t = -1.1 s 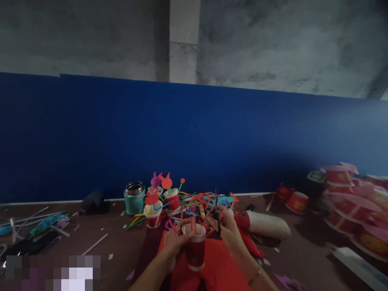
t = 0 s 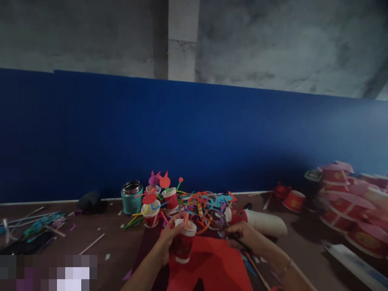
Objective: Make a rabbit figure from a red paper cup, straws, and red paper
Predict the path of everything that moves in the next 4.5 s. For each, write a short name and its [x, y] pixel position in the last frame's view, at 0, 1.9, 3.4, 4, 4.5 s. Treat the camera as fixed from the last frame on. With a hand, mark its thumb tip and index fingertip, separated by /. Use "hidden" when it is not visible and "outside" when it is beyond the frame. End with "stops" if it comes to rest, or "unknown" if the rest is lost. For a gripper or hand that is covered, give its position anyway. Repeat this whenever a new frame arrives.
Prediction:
red paper cup with straws: [184, 240] [192, 245] [189, 261] [191, 241] [196, 245]
black-handled scissors: [233, 235] hidden outside stops
left hand: [185, 223]/[184, 211] [190, 231]/[187, 216] unknown

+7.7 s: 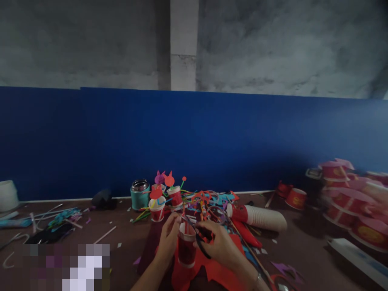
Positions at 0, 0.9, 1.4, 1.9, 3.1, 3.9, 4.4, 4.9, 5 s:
red paper cup with straws: [187, 246] [188, 247] [188, 248] [188, 245] [195, 240] [197, 241] [195, 244] [190, 237] [189, 237]
black-handled scissors: [201, 238] [203, 238] [203, 237] [216, 217] hidden hidden hidden hidden hidden
left hand: [181, 217]/[182, 222] [184, 218]/[184, 225] [186, 219]/[185, 226] [180, 217]/[182, 221] [203, 244]/[192, 218] [204, 244]/[199, 226] [204, 242]/[200, 228] [194, 231]/[191, 221] [192, 230]/[190, 221]
right hand: [196, 242]/[193, 231] [194, 241]/[191, 239] [196, 240]/[191, 235] [212, 220]/[214, 217] [199, 223]/[199, 227] [203, 219]/[204, 223] [197, 224]/[198, 224] [201, 220]/[203, 226] [200, 220]/[202, 227]

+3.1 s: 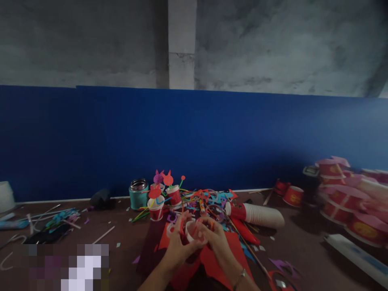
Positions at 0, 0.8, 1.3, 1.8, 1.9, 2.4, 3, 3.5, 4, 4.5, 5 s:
red paper cup with straws: [194, 238] [196, 240] [194, 242] [189, 236] [188, 235] [189, 236] [188, 233] [190, 231] [187, 234] [188, 228] [193, 227]
left hand: [201, 242]/[191, 217] [203, 243]/[198, 224] [203, 241]/[199, 226] [193, 230]/[190, 220] [192, 228]/[189, 220] [194, 231]/[192, 221] [190, 229]/[188, 217] [186, 225]/[184, 212] [186, 220]/[183, 226] [165, 211]/[161, 209] [182, 281]/[187, 258]
right hand: [197, 222]/[198, 226] [202, 218]/[203, 221] [196, 222]/[197, 223] [200, 219]/[202, 225] [199, 219]/[201, 226] [198, 221]/[199, 227] [192, 231]/[190, 221] [194, 229]/[193, 220] [187, 238]/[187, 221] [192, 232]/[191, 216] [205, 234]/[199, 212]

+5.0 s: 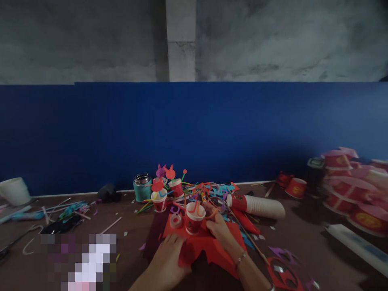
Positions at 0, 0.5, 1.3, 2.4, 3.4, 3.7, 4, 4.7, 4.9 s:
red paper cup with straws: [195, 218] [196, 216] [199, 213] [200, 202] stops
white tape roll: hidden hidden hidden hidden [208, 192] [189, 203] [190, 208] [191, 210] [195, 208]
left hand: [185, 266]/[190, 246] [181, 264]/[188, 241] [169, 228]/[173, 226] [162, 222]/[163, 214] [179, 248]/[188, 231] [181, 212]/[179, 198] [185, 214]/[184, 204] [182, 216]/[185, 217] [183, 218]/[186, 219]

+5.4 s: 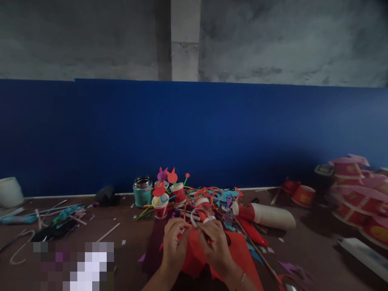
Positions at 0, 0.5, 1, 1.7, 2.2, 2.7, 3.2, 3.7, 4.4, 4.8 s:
red paper cup with straws: [204, 210] [204, 210] [204, 210] [204, 210] [205, 211] [186, 222] [194, 232] stops
left hand: [188, 227]/[190, 229] [189, 229]/[191, 231] [180, 218]/[181, 220] [191, 221]/[196, 224] [187, 219]/[181, 207] [193, 226]/[186, 210] [200, 241]/[198, 221] [201, 241]/[197, 216] [199, 240]/[195, 217] [202, 242]/[199, 223]

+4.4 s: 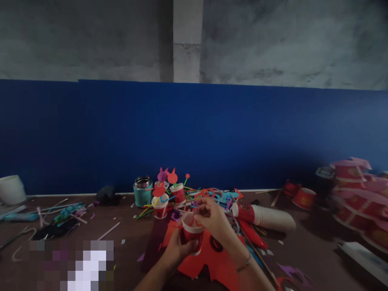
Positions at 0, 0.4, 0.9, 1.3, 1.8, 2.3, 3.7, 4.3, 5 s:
red paper cup with straws: [193, 233] [195, 234] [194, 234] [194, 234] [187, 227] [186, 224] [190, 227] [191, 228] [192, 230]
left hand: [198, 241]/[194, 218] [201, 243]/[198, 224] [198, 243]/[196, 224] [198, 242]/[195, 224] [192, 231]/[183, 209] [188, 229]/[185, 210] [191, 238]/[191, 214] [194, 238]/[191, 215] [194, 238]/[185, 205]
right hand: [196, 215]/[196, 203] [193, 214]/[194, 218] [197, 220]/[195, 221] [198, 217]/[193, 215] [192, 212]/[191, 213] [193, 213]/[191, 218] [197, 214]/[194, 225] [198, 215]/[195, 222] [225, 199]/[224, 197]

